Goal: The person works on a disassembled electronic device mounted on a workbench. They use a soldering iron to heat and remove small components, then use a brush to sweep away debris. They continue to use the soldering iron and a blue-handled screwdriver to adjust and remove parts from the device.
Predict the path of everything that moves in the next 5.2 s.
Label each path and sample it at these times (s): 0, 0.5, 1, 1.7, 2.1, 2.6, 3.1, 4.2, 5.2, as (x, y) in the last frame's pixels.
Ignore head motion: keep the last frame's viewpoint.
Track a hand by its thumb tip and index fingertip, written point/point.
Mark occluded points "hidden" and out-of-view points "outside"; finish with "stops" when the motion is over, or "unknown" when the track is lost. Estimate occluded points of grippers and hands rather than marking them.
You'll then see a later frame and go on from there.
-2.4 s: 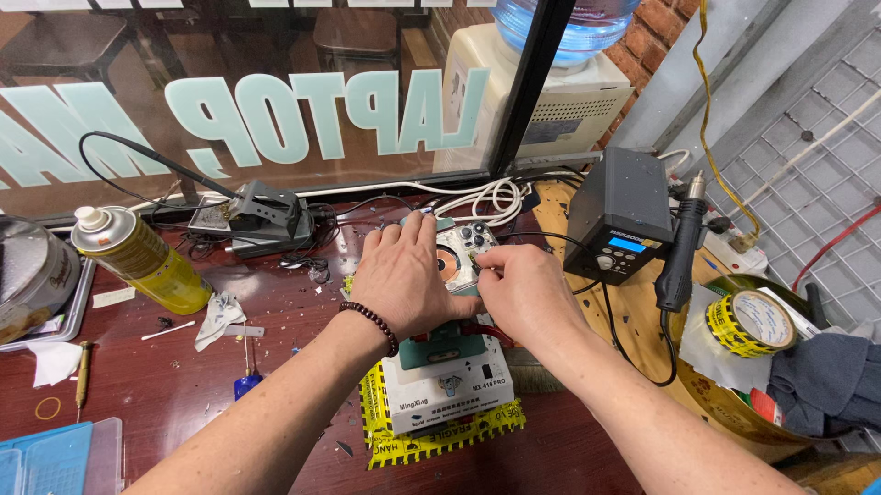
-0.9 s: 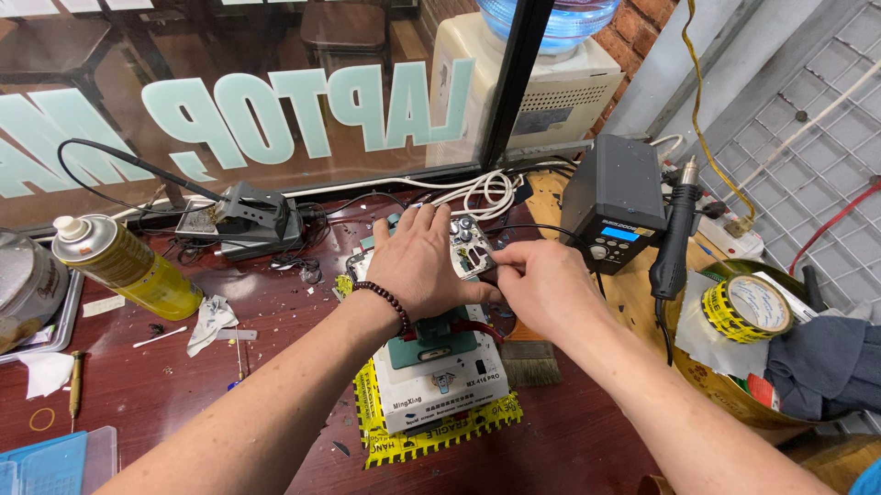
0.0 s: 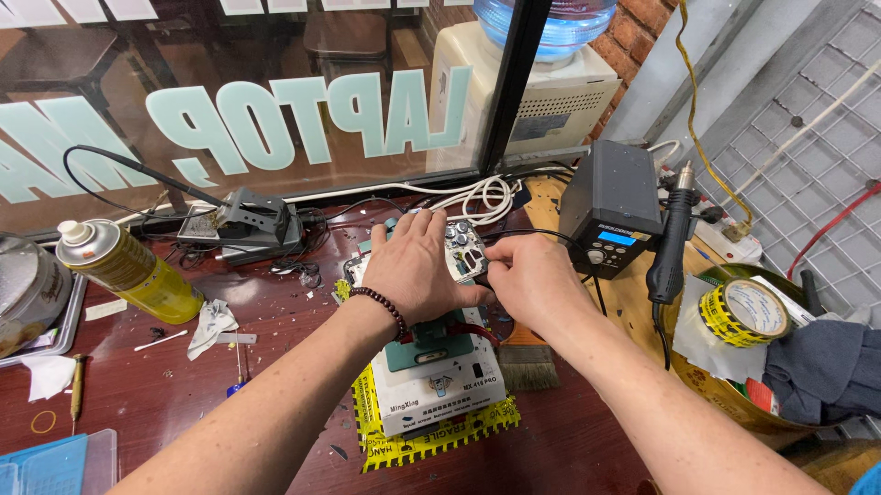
silver metal precision knife: hidden (540, 311) (549, 305) (551, 303) (546, 296) (556, 296) (560, 339) (559, 332) (536, 312)
right hand: (496, 266)/(490, 255) (498, 259)/(488, 253) (495, 267)/(487, 262) (492, 264)/(481, 259) (497, 261)/(485, 261) (498, 266)/(491, 262) (501, 282)/(493, 276) (502, 276)/(494, 269) (490, 263)/(484, 259)

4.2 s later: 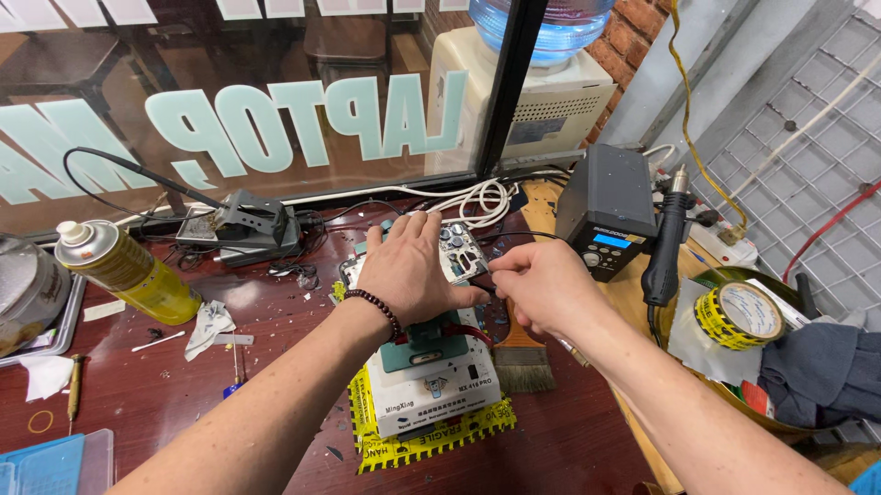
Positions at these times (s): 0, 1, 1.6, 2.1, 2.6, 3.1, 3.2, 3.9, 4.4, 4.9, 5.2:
silver metal precision knife: (555, 334) (532, 315) (535, 305) (537, 300) (560, 321) (493, 313) (479, 312) (375, 301) (317, 349) hidden hidden
orange-handled paintbrush: (519, 341) (519, 341) (519, 341) (519, 341) (519, 341) (519, 341) (519, 341) (519, 341) (521, 304) (509, 98) (468, 114)
small white strip component: hidden hidden hidden hidden (514, 227) (433, 247) (413, 252) hidden hidden hidden hidden
left hand: (482, 306)/(431, 206) (479, 306)/(430, 211) (482, 306)/(428, 206) (481, 306)/(429, 207) (483, 302)/(443, 198) (413, 232)/(419, 243) (380, 213)/(389, 227) (378, 228)/(406, 247) (347, 255)/(367, 277) (409, 241)/(414, 268) (415, 241)/(423, 265)
right hand: (497, 279)/(490, 272) (486, 266)/(480, 262) (485, 263)/(479, 263) (486, 261)/(481, 261) (520, 245)/(521, 225) (440, 267)/(439, 268) (431, 273)/(431, 275) (510, 241)/(510, 243) (502, 289)/(520, 290) (510, 116)/(525, 117) (505, 130)/(514, 130)

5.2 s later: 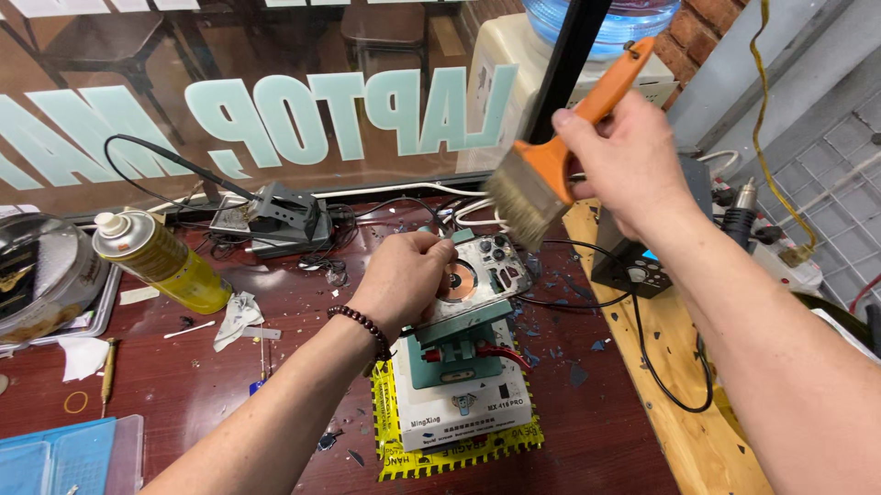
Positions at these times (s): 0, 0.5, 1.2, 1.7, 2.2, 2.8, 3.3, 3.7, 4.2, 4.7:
silver metal precision knife: hidden hidden hidden hidden hidden hidden (463, 299) (538, 306) (541, 274) (536, 270)
orange-handled paintbrush: (564, 148) (605, 173) (647, 174) (642, 199) (612, 307) (610, 405) (640, 395) (699, 444) stops
left hand: (451, 244)/(456, 268) (443, 247)/(455, 257) (441, 243)/(450, 259) (435, 239)/(447, 250) (435, 242)/(445, 250) (488, 252)/(486, 245) (528, 233)/(510, 261) (539, 230)/(565, 241) (519, 237)/(523, 253) (508, 243)/(513, 260)
right hand: (556, 131)/(565, 131) (550, 157)/(553, 149) (540, 141)/(553, 130) (572, 159)/(570, 159) (575, 276)/(591, 268) (571, 384)/(582, 356) (612, 362)/(631, 359) (565, 274)/(553, 265) (544, 294)/(537, 276) (547, 291)/(547, 273)

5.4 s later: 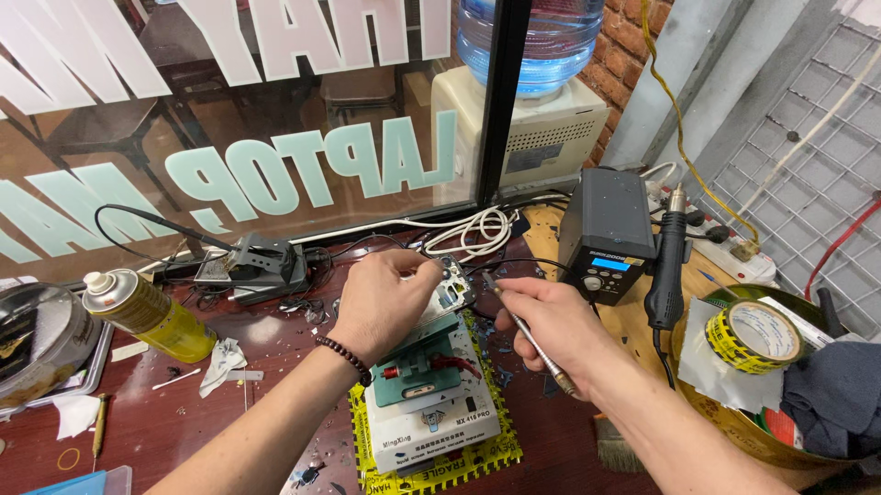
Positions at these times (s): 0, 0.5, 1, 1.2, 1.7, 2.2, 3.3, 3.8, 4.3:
silver metal precision knife: (530, 337) (531, 346) (542, 334) (544, 332) (538, 311) (582, 265) (580, 230) (509, 213) (499, 204)
left hand: (433, 270)/(428, 271) (481, 314)/(422, 239) (481, 318)/(441, 262) (483, 318)/(441, 257) (480, 319)/(442, 263) (455, 267)/(463, 261) (405, 198)/(399, 210) (469, 332)/(406, 248) (476, 348)/(412, 251)
right hand: (504, 292)/(492, 287) (489, 294)/(473, 282) (488, 290)/(471, 286) (489, 291)/(475, 284) (488, 288)/(471, 285) (562, 242)/(535, 227) (537, 233)/(514, 240) (469, 235)/(470, 240) (465, 239)/(468, 237)

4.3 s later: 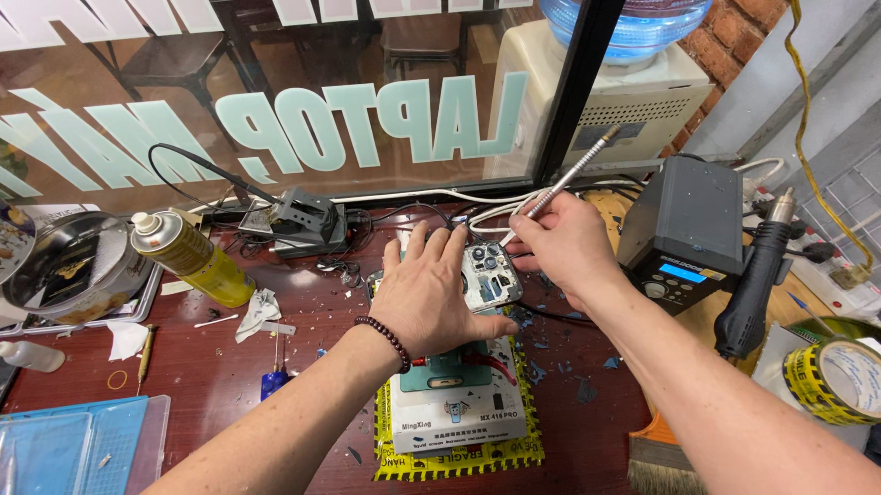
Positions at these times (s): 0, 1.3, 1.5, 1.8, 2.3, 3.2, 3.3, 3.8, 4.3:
left hand: (511, 338)/(456, 226) (504, 331)/(451, 223) (504, 331)/(451, 223) (508, 325)/(453, 223) (476, 247)/(476, 241) (472, 251)/(469, 243) (472, 251)/(469, 243) (470, 250)/(465, 243) (451, 243)/(446, 214)
right hand: (514, 219)/(518, 218) (520, 222)/(518, 221) (512, 219)/(513, 216) (509, 219)/(513, 219) (515, 216)/(515, 218) (502, 226)/(503, 223) (501, 226)/(503, 223) (503, 227)/(502, 223) (497, 217)/(497, 214)

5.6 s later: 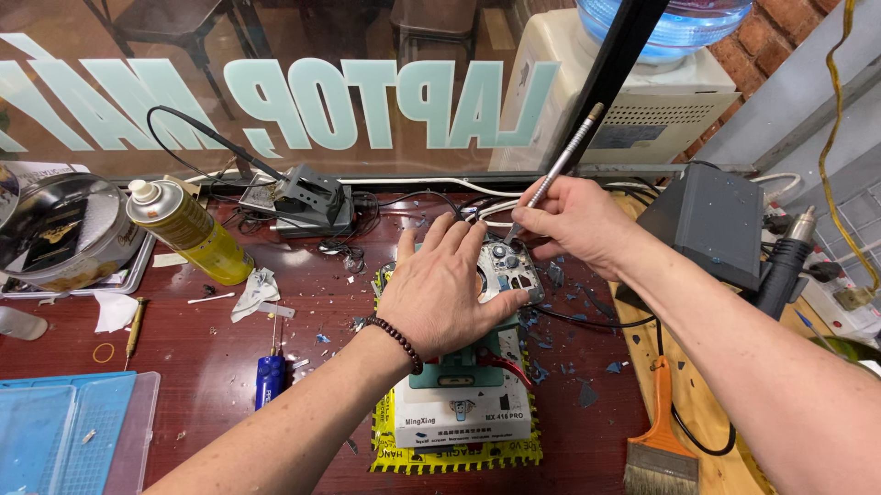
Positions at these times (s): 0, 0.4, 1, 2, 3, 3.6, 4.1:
silver metal precision knife: (555, 170) (541, 167) (542, 169) (573, 193) (547, 164) (572, 189) (589, 178)
left hand: (526, 302)/(477, 228) (520, 303)/(475, 240) (520, 295)/(474, 236) (517, 292)/(473, 225) (521, 290)/(478, 223) (513, 288)/(477, 222) (511, 279)/(476, 212)
right hand: (516, 214)/(517, 211) (509, 217)/(509, 213) (506, 216)/(507, 217) (517, 222)/(525, 223) (508, 217)/(512, 215) (515, 214)/(521, 212) (527, 199)/(528, 197)

